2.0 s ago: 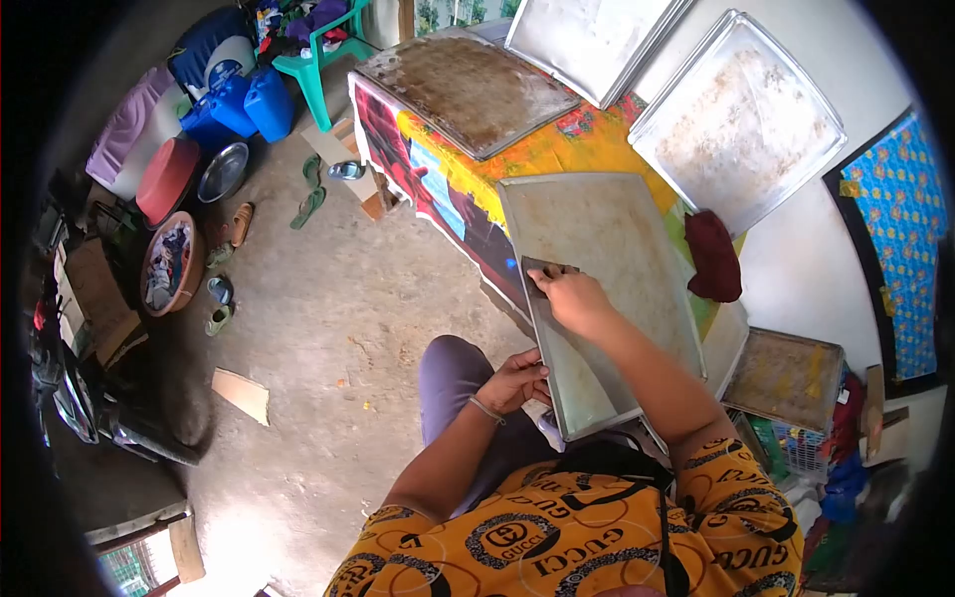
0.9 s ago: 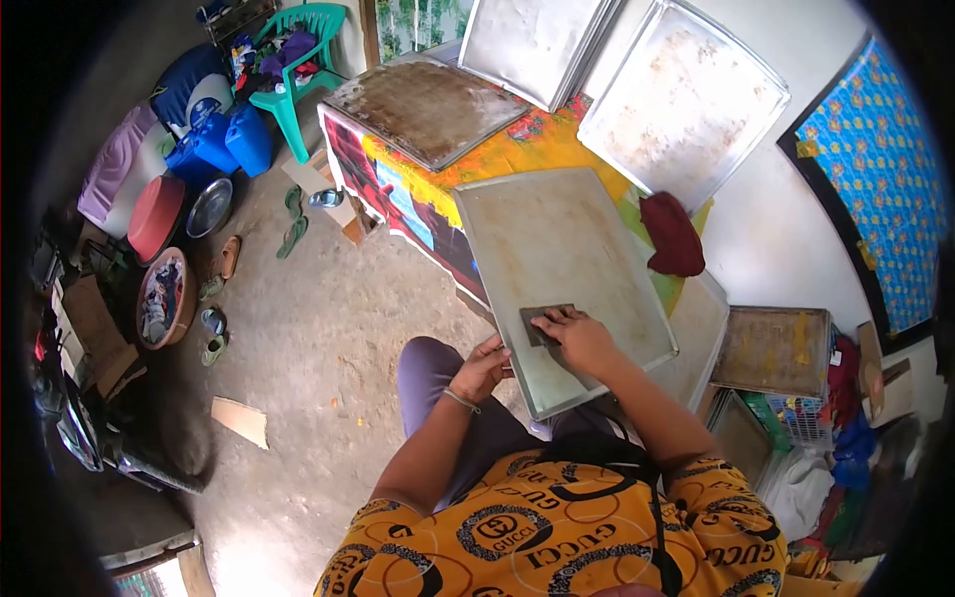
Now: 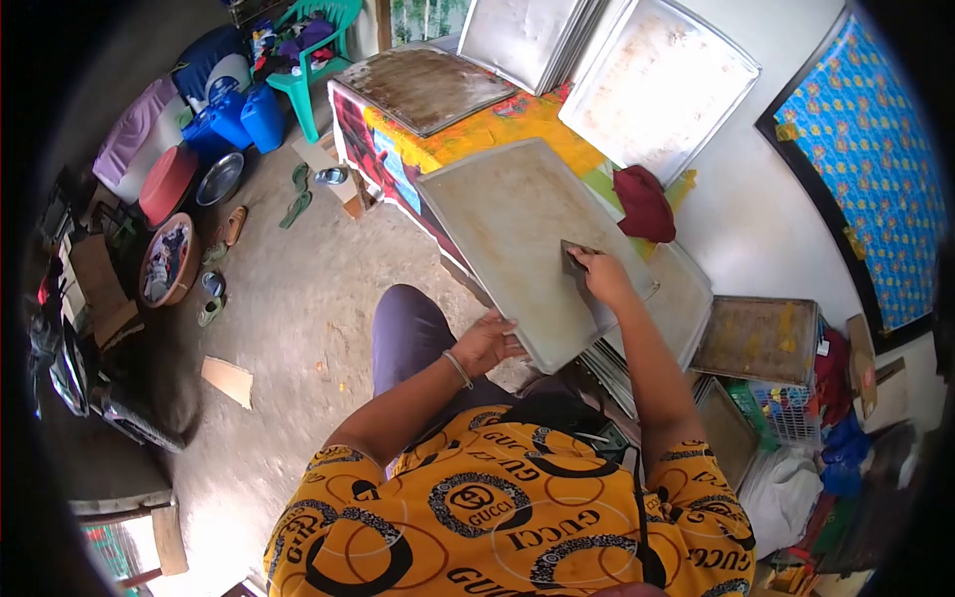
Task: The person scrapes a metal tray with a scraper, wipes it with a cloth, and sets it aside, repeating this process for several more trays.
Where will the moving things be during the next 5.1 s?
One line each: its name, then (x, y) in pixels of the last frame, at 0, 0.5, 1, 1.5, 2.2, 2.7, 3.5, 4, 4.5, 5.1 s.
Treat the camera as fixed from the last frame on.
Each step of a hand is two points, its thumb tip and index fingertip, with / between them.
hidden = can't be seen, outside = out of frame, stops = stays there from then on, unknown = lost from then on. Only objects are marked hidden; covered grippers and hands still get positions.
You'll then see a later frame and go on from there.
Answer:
dull gray metal baking tray: (528, 239) (526, 249) (524, 247) (527, 247) (532, 243) (539, 252) (556, 256) stops
flat dark metal scraper: (576, 257) (558, 261) (496, 292) (498, 235) (501, 269) (503, 270) (516, 281) stops
left hand: (515, 321)/(526, 310) (459, 280)/(469, 274) (474, 303)/(481, 307) (486, 309)/(494, 314) (486, 311)/(495, 315) (486, 309)/(496, 315) (488, 309)/(497, 306) stops
right hand: (590, 267)/(571, 251) (573, 271)/(551, 253) (509, 307)/(487, 290) (513, 243)/(492, 230) (513, 285)/(492, 263) (507, 282)/(492, 265) (520, 295)/(505, 280) (520, 296)/(506, 281) (520, 295)/(506, 280) (527, 302)/(508, 283)

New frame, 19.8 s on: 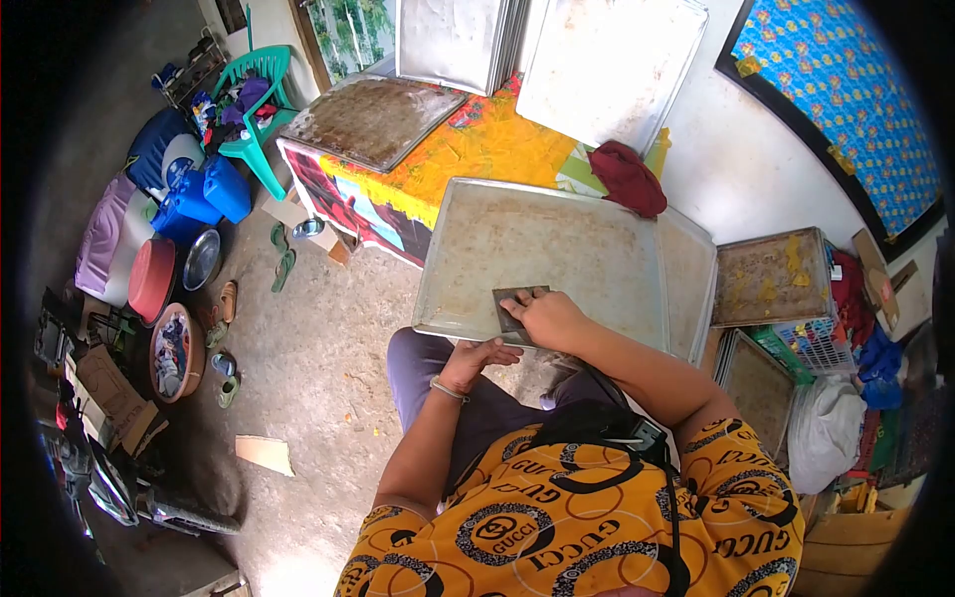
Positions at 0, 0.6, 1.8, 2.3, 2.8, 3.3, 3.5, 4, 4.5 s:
dull gray metal baking tray: (543, 264) (542, 263) (540, 262) (538, 262) (535, 264) (526, 260) stops
flat dark metal scraper: (521, 307) (520, 308) (518, 308) (517, 310) (503, 256) (484, 242) (476, 305) (467, 310) (467, 293)
right hand: (524, 319)/(509, 302) (524, 319)/(509, 302) (525, 320)/(509, 301) (525, 321)/(508, 301) (507, 263)/(497, 250) (493, 254)/(487, 249) (487, 312)/(463, 300) (475, 320)/(461, 308) (473, 294)/(461, 283)

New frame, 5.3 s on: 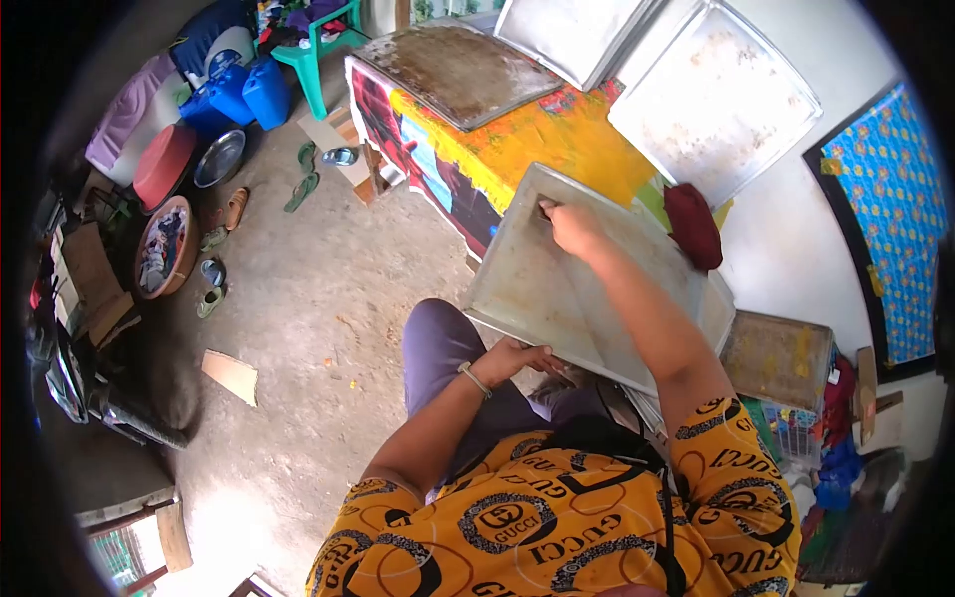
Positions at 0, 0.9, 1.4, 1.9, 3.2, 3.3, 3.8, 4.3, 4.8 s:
flat dark metal scraper: (549, 207) (543, 193) (533, 204) (541, 186) (540, 192) (534, 210) (542, 228) (492, 283) (503, 316)
left hand: (550, 350)/(555, 348) (549, 349)/(556, 349) (548, 351)/(555, 350) (548, 351)/(556, 352) (547, 348)/(556, 349) (545, 347)/(554, 349) (547, 348)/(555, 352) (543, 340)/(553, 351) (536, 354)/(541, 331)
right hand: (551, 217)/(544, 206) (545, 198)/(545, 201) (539, 210)/(535, 206) (544, 191)/(538, 187) (556, 203)/(536, 192) (549, 220)/(527, 209) (551, 237)/(532, 217) (520, 296)/(499, 273) (515, 340)/(493, 306)

